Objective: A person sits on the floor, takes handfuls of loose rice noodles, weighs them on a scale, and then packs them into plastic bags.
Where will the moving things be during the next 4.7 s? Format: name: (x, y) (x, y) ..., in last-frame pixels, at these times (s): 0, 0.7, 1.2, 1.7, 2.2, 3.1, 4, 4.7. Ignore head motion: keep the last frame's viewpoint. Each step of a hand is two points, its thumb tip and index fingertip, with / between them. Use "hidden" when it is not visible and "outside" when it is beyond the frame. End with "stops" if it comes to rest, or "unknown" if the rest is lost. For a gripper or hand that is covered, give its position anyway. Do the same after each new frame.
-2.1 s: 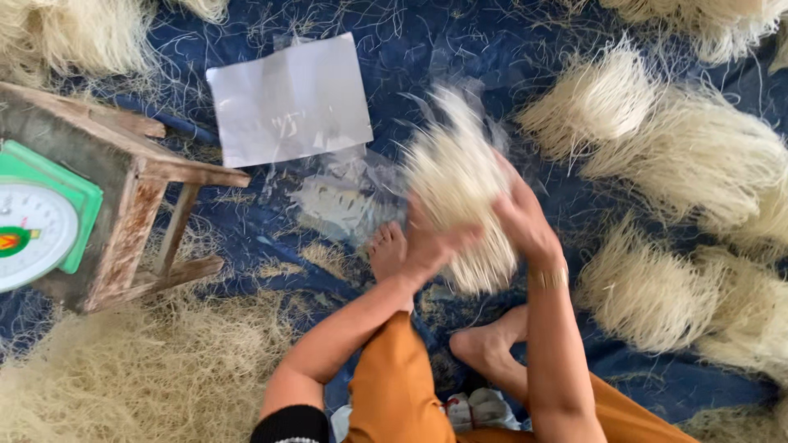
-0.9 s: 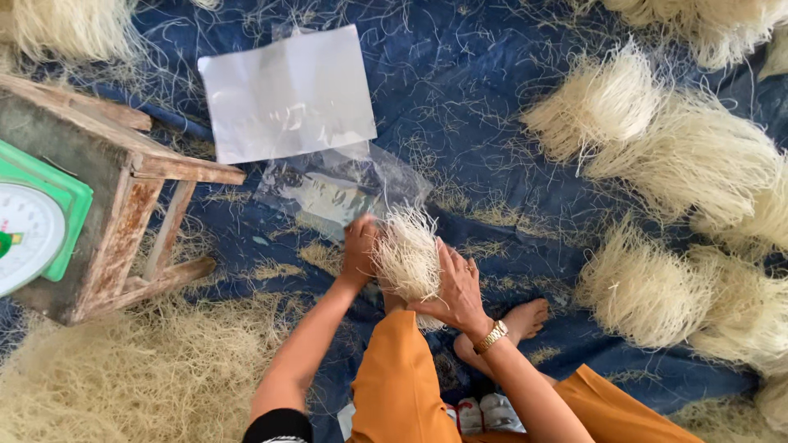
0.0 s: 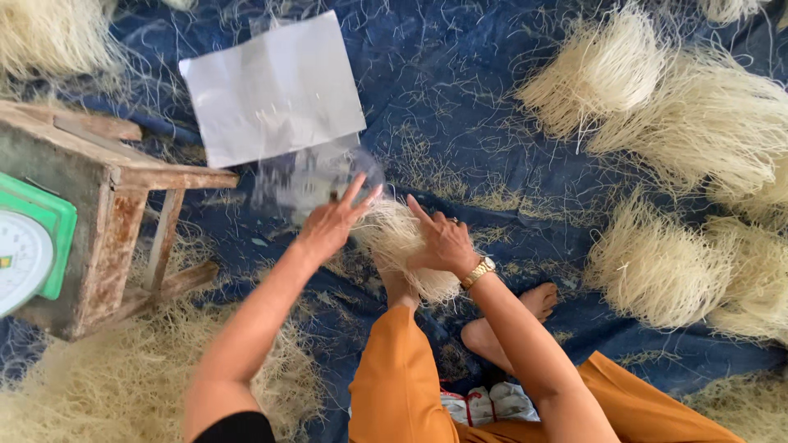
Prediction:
bundle of dry rice noodles: (404, 244) (401, 245) (402, 243) (403, 241) (411, 240) (409, 226) (401, 222) (398, 214)
clear plastic bag: (320, 181) (345, 178) (332, 179) (327, 181) (356, 178) (343, 173) (345, 178) (333, 184)
left hand: (341, 228)/(385, 196) (355, 223)/(358, 216) (352, 231)/(353, 228) (347, 220)/(356, 186) (373, 252)/(399, 238) (394, 246)/(373, 232) (384, 242)/(371, 230) (408, 234)/(412, 234)
right hand: (412, 273)/(407, 208) (406, 271)/(408, 203) (408, 271)/(401, 203) (406, 271)/(395, 207) (401, 267)/(411, 216) (406, 234)/(407, 188) (394, 263)/(402, 196) (406, 247)/(401, 204)

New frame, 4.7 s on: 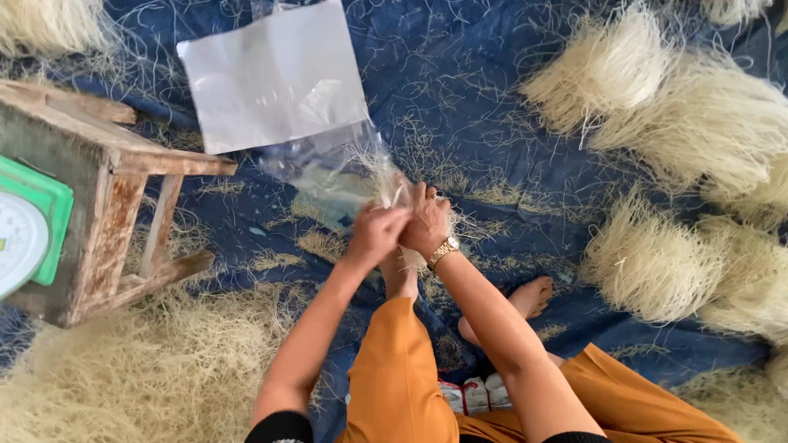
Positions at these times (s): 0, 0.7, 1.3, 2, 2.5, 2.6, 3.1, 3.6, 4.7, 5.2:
bundle of dry rice noodles: (400, 203) (393, 210) (393, 216) (396, 210) (404, 216) (403, 216) (382, 223) (386, 196) (365, 202) (365, 199)
clear plastic bag: (335, 170) (333, 176) (338, 178) (343, 179) (333, 182) (333, 181) (327, 191) (330, 171) (344, 179) (347, 181)
left hand: (410, 223)/(413, 223) (359, 239)/(357, 245) (364, 243)/(366, 246) (395, 223)/(396, 219) (406, 229)/(401, 215) (402, 230)/(400, 225) (371, 243)/(365, 247) (379, 233)/(374, 233) (370, 215)/(367, 206) (349, 234)/(356, 229)
right hand: (407, 236)/(403, 193) (395, 239)/(402, 182) (385, 239)/(409, 184) (396, 227)/(413, 190) (423, 244)/(443, 204) (425, 236)/(447, 212) (408, 249)/(422, 210) (401, 259)/(421, 197) (370, 233)/(400, 178) (377, 254)/(375, 203)

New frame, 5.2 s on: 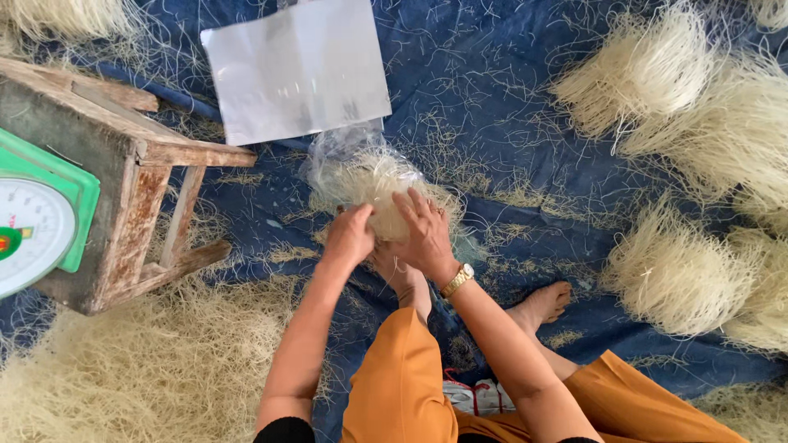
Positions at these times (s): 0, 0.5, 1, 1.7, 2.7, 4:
left hand: (367, 229)/(374, 224) (385, 198)/(385, 198) (418, 188)/(416, 195) (400, 229)/(406, 225) (403, 252)/(399, 251) (395, 258)/(395, 261)
right hand: (394, 250)/(394, 199) (428, 198)/(434, 184) (393, 240)/(403, 206) (412, 219)/(422, 209) (400, 224)/(418, 204) (435, 228)/(454, 193)

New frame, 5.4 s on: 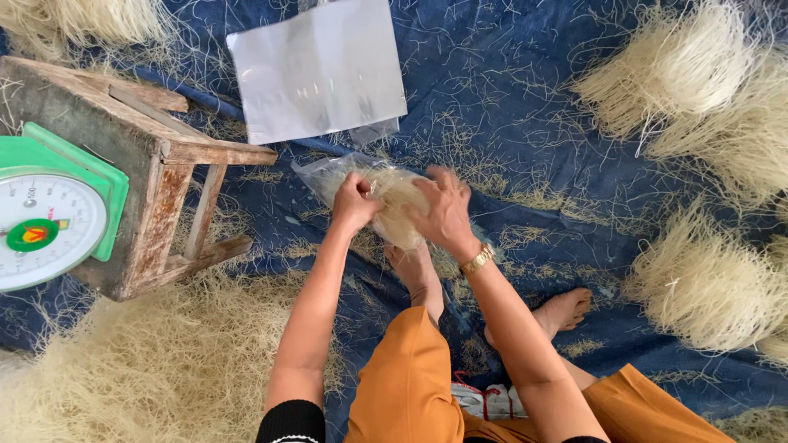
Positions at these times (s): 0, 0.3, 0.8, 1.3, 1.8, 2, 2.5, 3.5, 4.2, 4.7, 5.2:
bundle of dry rice noodles: (384, 201) (382, 200) (379, 200) (383, 210) (383, 204) (402, 192) (463, 288) (465, 293) (460, 296) (459, 286) (480, 299)
clear plastic bag: (361, 191) (359, 192) (357, 197) (357, 210) (370, 201) (391, 189) (466, 282) (464, 296) (460, 296) (463, 286) (487, 302)
left hand: (386, 204)/(368, 194) (373, 203)/(370, 201) (386, 218)/(394, 214) (377, 229)/(380, 229) (399, 230)/(399, 225) (432, 250)/(434, 247) (440, 238)/(456, 242) (399, 254)/(414, 262) (396, 238)/(408, 235) (413, 272)/(417, 270) (471, 285)/(478, 273)
right hand: (405, 214)/(412, 187) (397, 223)/(393, 213) (394, 232)/(394, 229) (402, 275)/(417, 197) (401, 265)/(402, 227) (418, 250)/(415, 218) (560, 236)/(554, 221) (542, 307)/(539, 283) (553, 343)/(552, 313) (528, 341)/(530, 312) (551, 354)/(554, 336)

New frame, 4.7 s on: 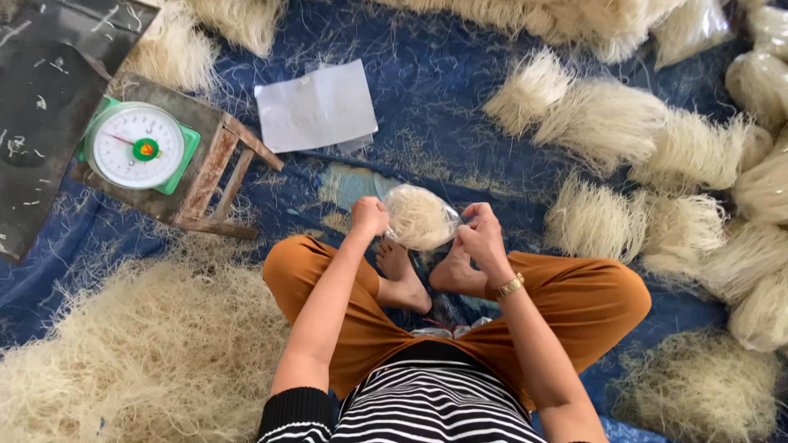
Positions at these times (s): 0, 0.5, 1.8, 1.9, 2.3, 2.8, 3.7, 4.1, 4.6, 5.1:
bundle of dry rice noodles: (419, 217) (432, 216) (448, 223) (449, 223) (431, 212) (423, 199) (441, 194) (446, 182) (443, 187) (446, 189)
clear plastic bag: (421, 217) (437, 218) (448, 221) (448, 221) (435, 213) (424, 195) (446, 192) (449, 180) (446, 185) (447, 187)
left hand: (387, 220)/(390, 219) (424, 201)/(428, 195) (409, 206)/(404, 215) (419, 209)/(402, 205) (469, 217)/(457, 220) (467, 204)/(469, 208) (430, 189)/(400, 194) (440, 176)/(428, 166) (448, 189)/(441, 186) (440, 188)/(432, 185)
right hand: (465, 240)/(464, 221) (483, 252)/(483, 240) (475, 224)/(475, 209) (466, 224)/(472, 212) (465, 226)/(465, 220) (469, 218)/(468, 215) (464, 211)/(456, 206) (459, 194)/(455, 193) (456, 205)/(456, 190) (466, 180)/(468, 182)

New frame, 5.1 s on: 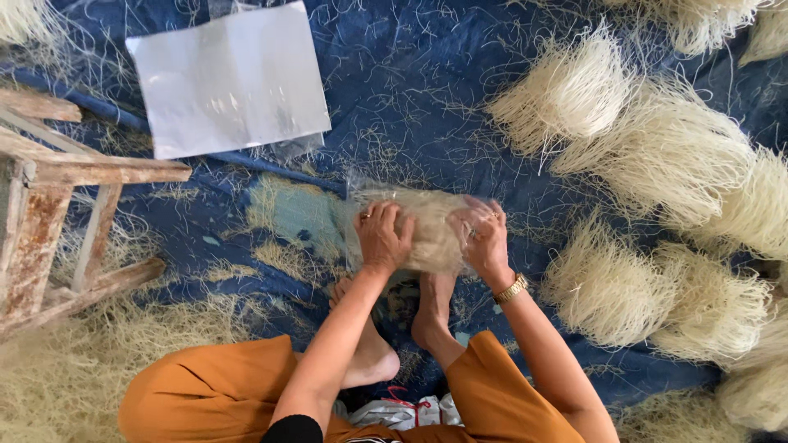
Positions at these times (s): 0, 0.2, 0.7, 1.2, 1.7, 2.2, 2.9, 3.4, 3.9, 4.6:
bundle of dry rice noodles: (421, 230) (419, 232) (410, 230) (416, 224) (419, 223) (413, 227) (401, 233) (389, 226) (373, 232) (392, 250)
clear plastic bag: (424, 228) (421, 230) (414, 228) (421, 223) (423, 222) (422, 228) (415, 236) (397, 230) (380, 235) (407, 252)
left hand: (414, 224)/(402, 218) (416, 228)/(401, 226) (419, 238)/(409, 222) (427, 245)/(403, 196) (438, 257)/(399, 194) (370, 192)/(366, 161) (394, 279)/(380, 267) (435, 281)/(436, 281) (453, 297)/(454, 302) (455, 309)/(454, 314)
right hand: (450, 226)/(453, 227) (448, 229)/(457, 220) (434, 240)/(433, 223) (444, 237)/(437, 213) (451, 230)/(468, 210) (494, 211)/(477, 205) (459, 289)/(446, 286) (450, 277)/(444, 279) (433, 289)/(427, 285) (444, 301)/(432, 276)

